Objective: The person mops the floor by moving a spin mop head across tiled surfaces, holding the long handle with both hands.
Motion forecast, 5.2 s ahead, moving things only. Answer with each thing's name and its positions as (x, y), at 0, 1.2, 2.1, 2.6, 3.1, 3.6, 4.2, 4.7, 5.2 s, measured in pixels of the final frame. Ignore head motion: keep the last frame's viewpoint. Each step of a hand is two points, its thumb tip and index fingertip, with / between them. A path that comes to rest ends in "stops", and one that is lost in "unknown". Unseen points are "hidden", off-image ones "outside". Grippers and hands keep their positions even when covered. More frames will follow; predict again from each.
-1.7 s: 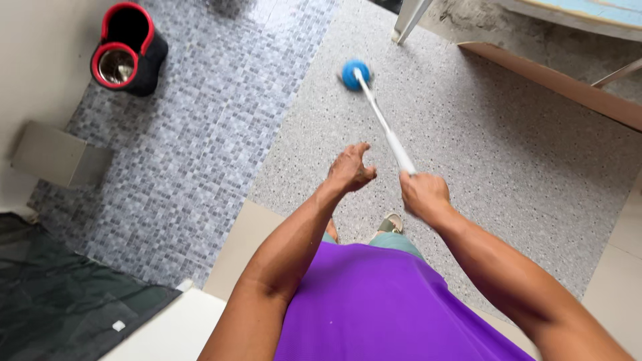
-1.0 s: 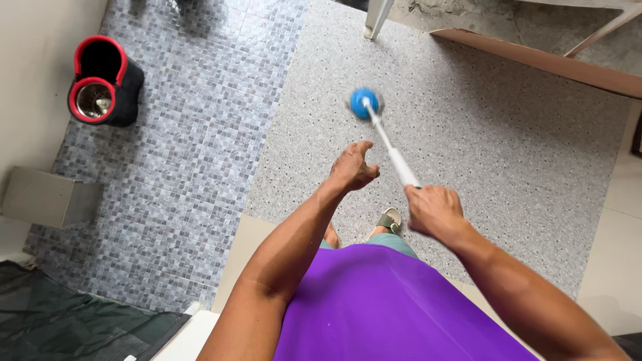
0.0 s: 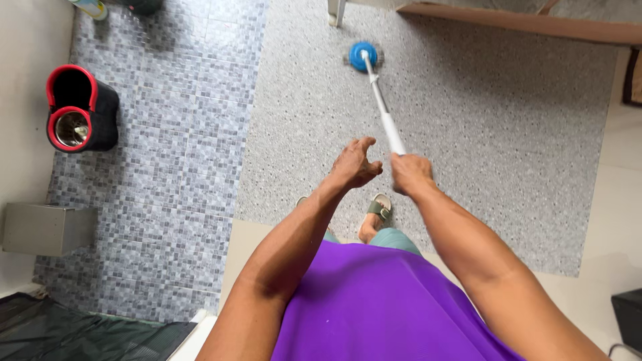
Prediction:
spin mop with blue head and white handle: (381, 101) (438, 123) (462, 210) (479, 198) (515, 206) (548, 231) (545, 152) (544, 127) (560, 117)
left hand: (379, 168)/(371, 142) (429, 182)/(420, 155) (420, 254)/(421, 225) (443, 260)/(443, 229) (492, 264)/(491, 233) (518, 268)/(513, 237) (511, 210)/(508, 183) (517, 172)/(514, 146) (541, 147)/(534, 120)
right hand: (401, 178)/(399, 166) (455, 189)/(453, 174) (491, 279)/(492, 261) (485, 264)/(488, 254) (524, 274)/(526, 260) (558, 295)/(560, 282) (546, 211)/(548, 204) (561, 188)/(568, 178) (602, 171)/(599, 157)

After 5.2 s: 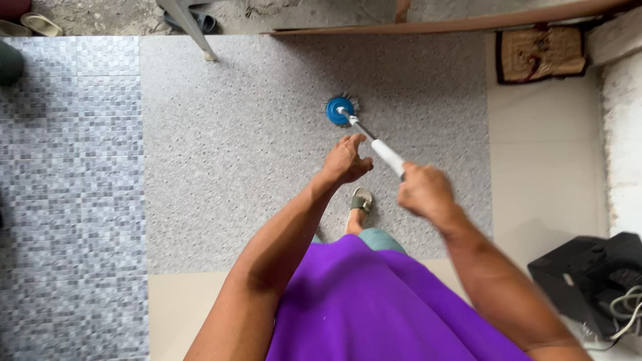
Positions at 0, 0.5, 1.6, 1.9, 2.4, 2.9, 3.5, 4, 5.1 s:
spin mop with blue head and white handle: (369, 136) (386, 97) (390, 98) (366, 104) (336, 137) (396, 175) (508, 179) (514, 194) (553, 140)
left hand: (370, 164)/(362, 138) (385, 151)/(375, 126) (386, 157)/(373, 132) (370, 162)/(356, 137) (342, 177)/(330, 152) (383, 204)/(383, 176) (444, 237)/(441, 209) (481, 229)/(479, 202) (533, 170)/(534, 145)
right hand: (410, 184)/(412, 168) (422, 157)/(422, 148) (406, 153)/(408, 145) (391, 150)/(391, 141) (367, 189)/(367, 180) (414, 245)/(415, 228) (533, 241)/(537, 224) (520, 250)/(521, 237) (563, 198)/(567, 184)

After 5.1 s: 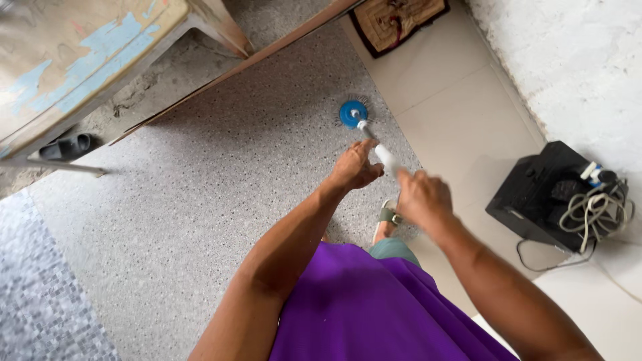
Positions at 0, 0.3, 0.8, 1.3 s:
spin mop with blue head and white handle: (373, 140) (391, 102) (429, 121) (420, 128)
left hand: (381, 168)/(373, 142) (393, 164)/(381, 138) (437, 159)/(423, 135) (421, 147)/(405, 124)
right hand: (406, 192)/(407, 174) (420, 161)/(419, 148) (471, 166)/(464, 155) (466, 164)/(458, 148)

